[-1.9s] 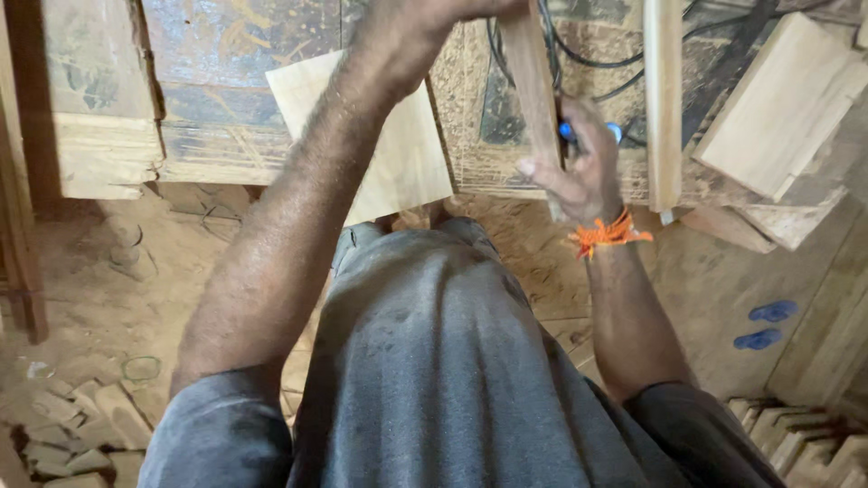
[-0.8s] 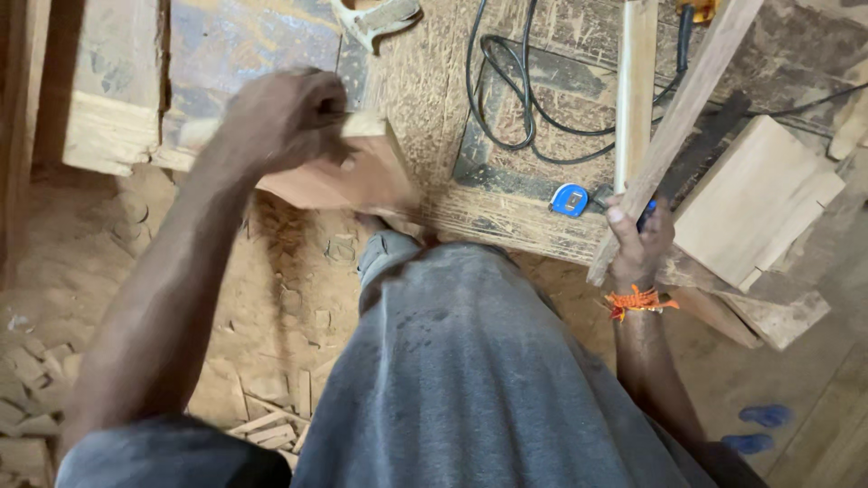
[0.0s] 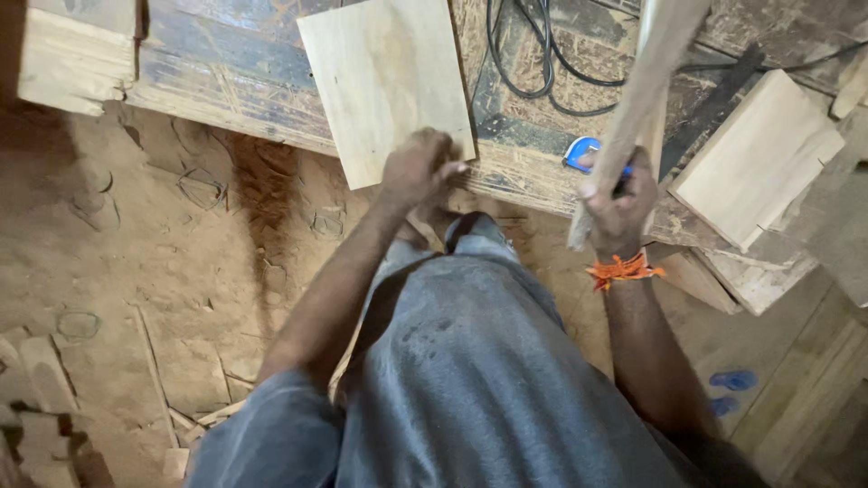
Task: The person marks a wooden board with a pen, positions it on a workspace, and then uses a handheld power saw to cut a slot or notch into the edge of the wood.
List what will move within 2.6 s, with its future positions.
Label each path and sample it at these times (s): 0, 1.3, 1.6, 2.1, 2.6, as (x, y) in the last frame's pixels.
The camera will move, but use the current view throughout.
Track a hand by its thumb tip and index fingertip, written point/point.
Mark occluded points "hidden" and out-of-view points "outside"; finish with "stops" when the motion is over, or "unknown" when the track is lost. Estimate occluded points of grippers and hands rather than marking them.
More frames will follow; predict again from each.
long flat wooden strip: (640, 102) outside outside outside outside
blue pen: (625, 172) (445, 0) outside outside (455, 0)
left hand: (455, 165)/(446, 134) outside outside outside outside
right hand: (581, 181)/(600, 143) (433, 44)/outside (440, 37)/outside (437, 34)/outside (437, 40)/outside

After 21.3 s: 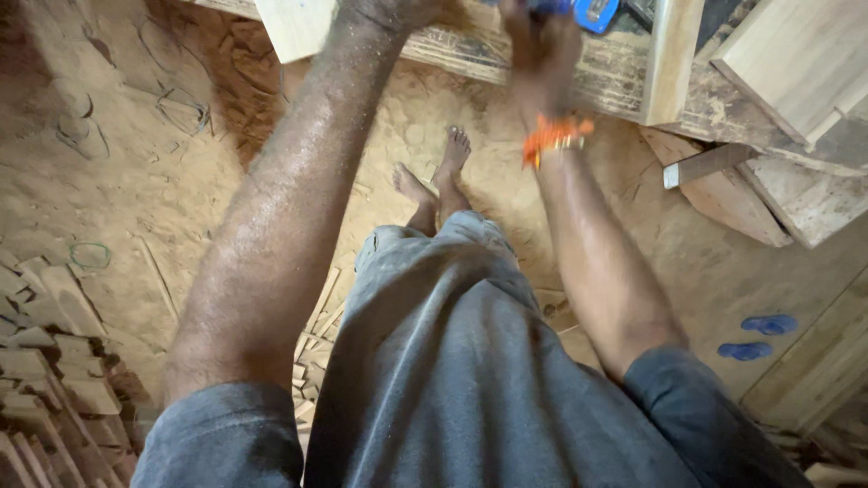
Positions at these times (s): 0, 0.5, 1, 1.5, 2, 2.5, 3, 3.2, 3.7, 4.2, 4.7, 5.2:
pale square wooden board: (296, 24) (296, 24) (296, 24) (296, 24) (296, 24) outside outside outside outside outside outside outside
long flat wooden strip: hidden hidden outside (237, 236) (606, 24) outside outside stops
blue pen: (545, 7) (506, 77) (466, 148) (425, 222) (641, 176) outside outside outside outside hidden hidden hidden
right hand: (510, 32)/(512, 22) outside outside (418, 282)/(408, 200) (584, 180)/(632, 151) outside outside outside outside outside outside outside

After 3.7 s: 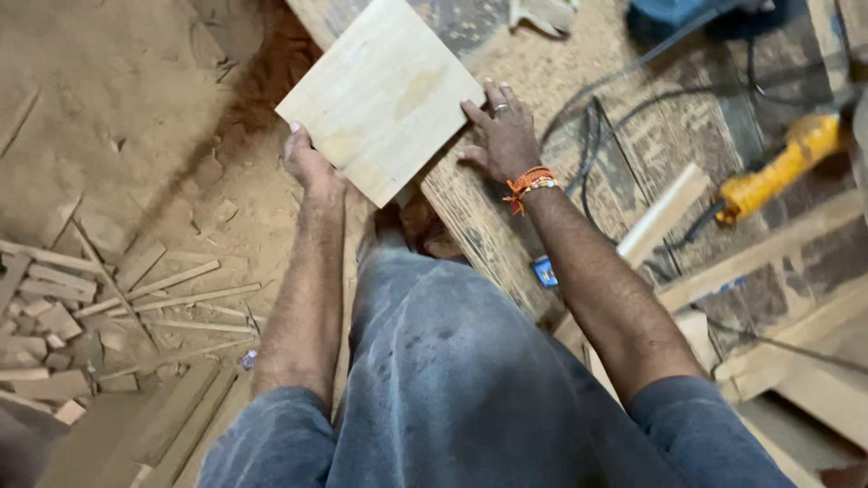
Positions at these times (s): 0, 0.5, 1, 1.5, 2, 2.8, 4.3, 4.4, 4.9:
pale square wooden board: (382, 102) outside outside outside outside outside stops
blue handheld power saw: (712, 16) (712, 16) (712, 16) (712, 16) outside outside (406, 47) (403, 50) (411, 47)
left hand: (294, 125)/(310, 120) (242, 9)/(257, 11) (260, 15)/(260, 42) (278, 27)/(274, 55) (295, 14)/(295, 30) (272, 145)/(273, 152) (404, 123)/(397, 120) (406, 123)/(398, 120) (394, 122)/(389, 119)
right hand: (460, 160)/(464, 105) (409, 46)/outside (438, 39)/outside (831, 48)/(781, 77) outside outside (417, 4)/(417, 35) outside/(413, 37) outside/(430, 34)

